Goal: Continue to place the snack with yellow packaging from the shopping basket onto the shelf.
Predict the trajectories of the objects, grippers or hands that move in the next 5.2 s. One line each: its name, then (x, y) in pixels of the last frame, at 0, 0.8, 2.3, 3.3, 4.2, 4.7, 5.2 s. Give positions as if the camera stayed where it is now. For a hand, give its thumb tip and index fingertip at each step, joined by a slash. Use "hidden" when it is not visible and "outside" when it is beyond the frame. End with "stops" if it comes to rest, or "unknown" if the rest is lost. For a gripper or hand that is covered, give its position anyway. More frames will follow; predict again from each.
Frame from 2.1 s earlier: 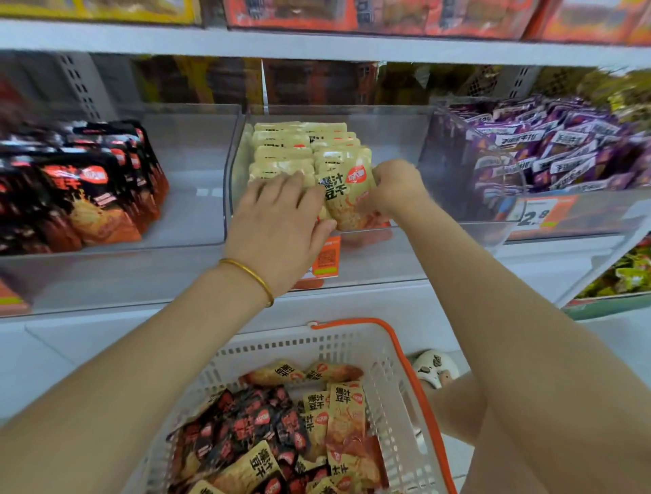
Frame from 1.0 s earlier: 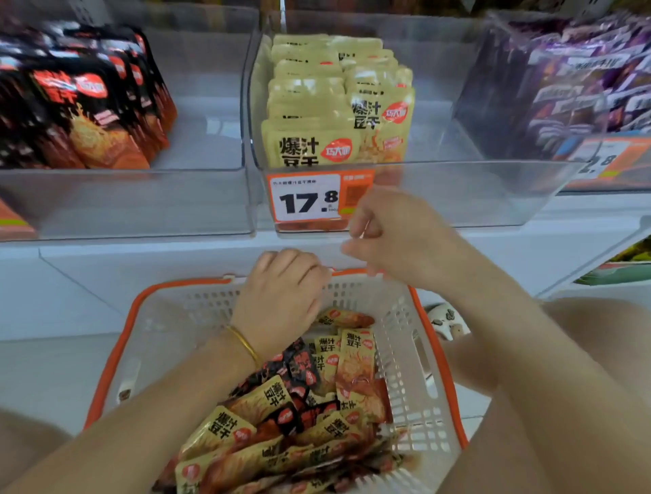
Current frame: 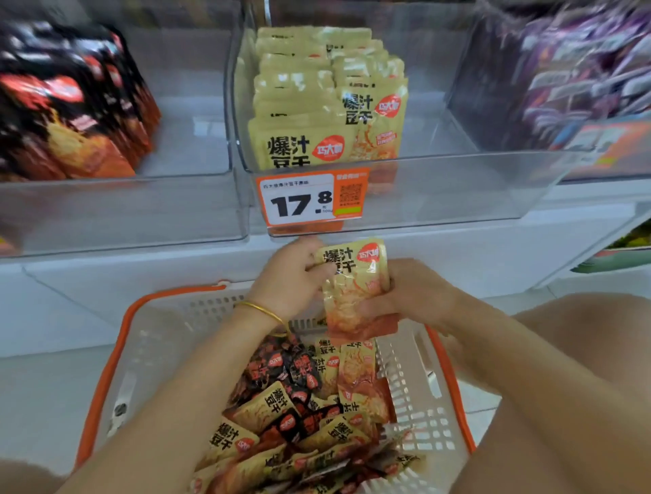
yellow snack packet: (357, 288) (372, 122) (373, 78) (373, 78) (373, 78) hidden hidden
yellow snack packet: (345, 317) (345, 317) (369, 305) (385, 130) (381, 143) stops
yellow snack packet: (357, 367) (357, 367) (357, 367) (357, 367) (357, 367) (356, 347) (320, 334)
left hand: (335, 261)/(334, 258) (361, 149)/(332, 118) (348, 304)/(358, 298) (347, 127)/(331, 106) (311, 299)/(327, 273) (283, 374)/(295, 345) (343, 309)/(338, 333)
right hand: (357, 315)/(354, 296) (378, 149)/(393, 137) (392, 307)/(383, 304) (403, 148)/(423, 136) (347, 292)/(346, 289) (344, 369)/(356, 340) (319, 364)/(310, 339)

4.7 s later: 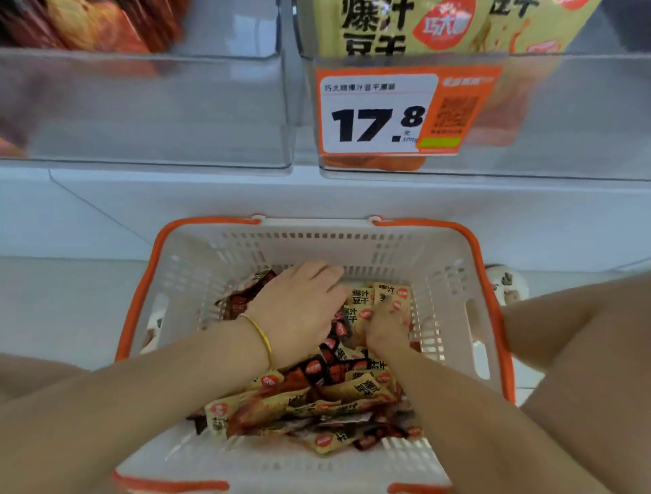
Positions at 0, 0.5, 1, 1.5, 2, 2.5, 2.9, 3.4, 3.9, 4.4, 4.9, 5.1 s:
yellow snack packet: (392, 304) (363, 293) (628, 71) outside (511, 23) (501, 46) (535, 38) (535, 38) (535, 38) (535, 38) (535, 38) hidden
yellow snack packet: (358, 322) (358, 322) (358, 322) (358, 322) (358, 322) (358, 322) (358, 322) (361, 321) (383, 309) (558, 168) outside outside
left hand: (315, 326)/(331, 299) (395, 270)/(383, 294) (529, 61)/(525, 10) (475, 59)/outside (470, 56)/outside (468, 61)/outside (394, 227)/(420, 201) (320, 293)/(331, 278) (347, 284)/(350, 263) (499, 165)/(495, 148) (436, 71)/outside (436, 72)/outside
right hand: (376, 324)/(393, 296) (358, 327)/(351, 297) outside outside (535, 10)/outside (511, 30)/outside (490, 161)/(515, 175) (368, 324)/(366, 294) (390, 290)/(390, 289) (582, 138)/outside unknown

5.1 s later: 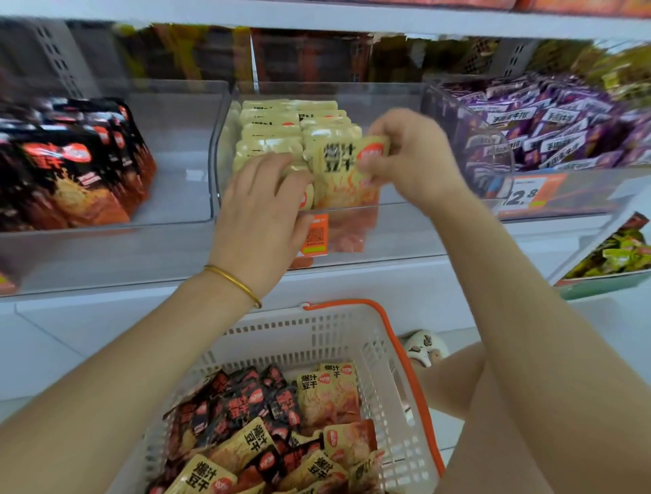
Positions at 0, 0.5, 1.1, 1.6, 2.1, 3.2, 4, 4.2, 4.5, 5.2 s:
yellow snack packet: (349, 183) (343, 203) (343, 203) (343, 203) (343, 203) hidden hidden hidden hidden hidden
yellow snack packet: (349, 441) (349, 441) (342, 441) (328, 391) (341, 289) (349, 212) (338, 226) stops
yellow snack packet: hidden hidden hidden (344, 445) (344, 445) (344, 445) (344, 445) (344, 445) (340, 441) (312, 366)
left hand: (299, 218)/(300, 182) (296, 238)/(305, 211) (290, 370)/(299, 355) (330, 389)/(329, 369) (326, 272)/(325, 265) (321, 179)/(315, 171) (310, 312)/(316, 301) (305, 342)/(312, 334) (295, 353)/(302, 349) (309, 357)/(300, 353)
right hand: (357, 166)/(369, 145) (371, 187)/(393, 167) (372, 456)/(373, 447) (337, 354)/(338, 362) (355, 288)/(343, 266) (357, 195)/(372, 177) (344, 318)/(338, 311) (349, 388)/(343, 386) (346, 431)/(338, 423) (328, 352)/(330, 340)

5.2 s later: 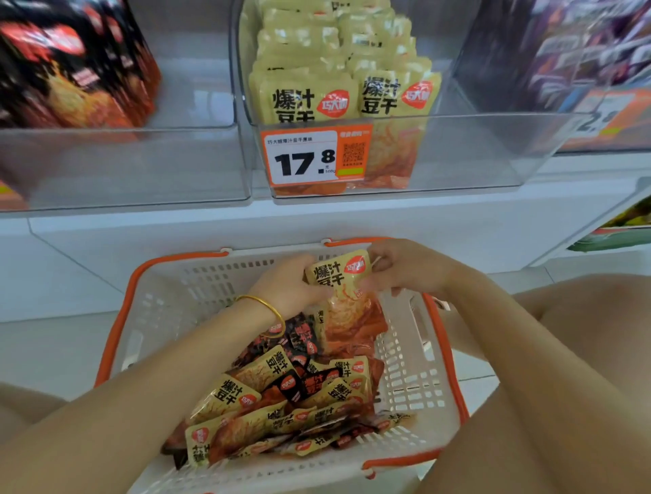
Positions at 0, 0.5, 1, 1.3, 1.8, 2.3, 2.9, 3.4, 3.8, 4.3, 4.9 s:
yellow snack packet: (347, 295) (486, 18) (417, 83) (404, 118) (392, 127) (399, 138) (399, 138) (399, 138) (399, 138) (399, 138) hidden
yellow snack packet: (348, 375) (348, 375) (348, 375) (348, 375) (348, 375) (348, 375) (356, 363) (352, 274) (491, 50) (481, 39) (413, 104)
left hand: (336, 289)/(327, 285) (367, 68)/(364, 41) (367, 70)/(366, 13) (373, 59)/(357, 65) (358, 79)/(349, 78) (324, 254)/(330, 250) (312, 297)/(315, 288) (346, 270)/(336, 270) (373, 79)/(369, 54) (361, 72)/(360, 82) (359, 51)/(351, 72)
right hand: (356, 285)/(356, 274) (473, 54)/(500, 27) (421, 87)/(435, 45) (418, 85)/(415, 66) (401, 98)/(416, 94) (362, 289)/(358, 288) (367, 347)/(363, 353) (368, 262)/(368, 248) (486, 89)/(509, 70) (471, 69)/(506, 33) (413, 80)/(425, 76)

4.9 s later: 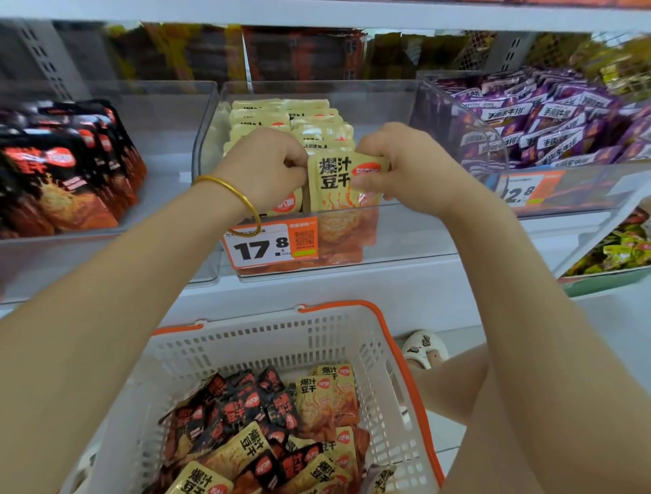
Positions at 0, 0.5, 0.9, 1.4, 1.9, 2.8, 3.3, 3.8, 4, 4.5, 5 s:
yellow snack packet: (346, 202) (341, 212) stops
yellow snack packet: (237, 450) (237, 450) (237, 450) (237, 450) (237, 450) (217, 442) (214, 376) (384, 185) (423, 111) (360, 124) (351, 112)
left hand: (303, 160)/(299, 173) (323, 170)/(313, 183) (321, 181)/(324, 185) (313, 174)/(318, 180) (305, 185)/(305, 184) (178, 365)/(182, 365) (221, 361)/(210, 355) (291, 182)/(293, 178) (310, 139)/(305, 130) (342, 143)/(331, 122) (344, 117)/(331, 109)
right hand: (349, 179)/(360, 175) (356, 175)/(365, 178) (361, 186)/(367, 190) (359, 184)/(364, 186) (363, 178)/(373, 173) (235, 417)/(238, 414) (227, 335)/(232, 327) (386, 199)/(385, 182) (419, 122)/(417, 100) (358, 133)/(366, 133) (367, 121)/(380, 131)

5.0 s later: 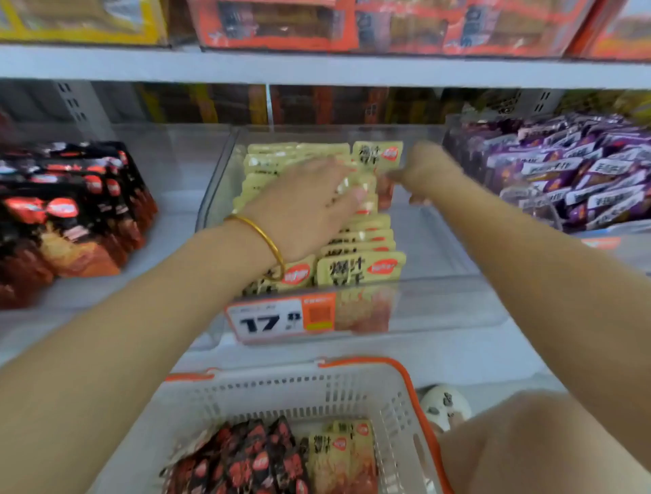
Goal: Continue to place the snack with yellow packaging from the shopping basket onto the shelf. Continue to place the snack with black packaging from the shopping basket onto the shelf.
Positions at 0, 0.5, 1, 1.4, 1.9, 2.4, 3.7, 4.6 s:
black snack packet: hidden outside (223, 493) (173, 476) (58, 193) (86, 224) (62, 218) (62, 218)
left hand: (370, 182)/(355, 165) (193, 465)/(209, 453) (180, 446)/(194, 439) (163, 438)/(164, 416) outside outside (90, 445)/(103, 422) outside
right hand: (392, 170)/(406, 180) outside outside (194, 437)/(185, 438) (33, 234)/(33, 209) (68, 262)/(97, 254) (212, 476)/(214, 470) (35, 242)/(20, 218)

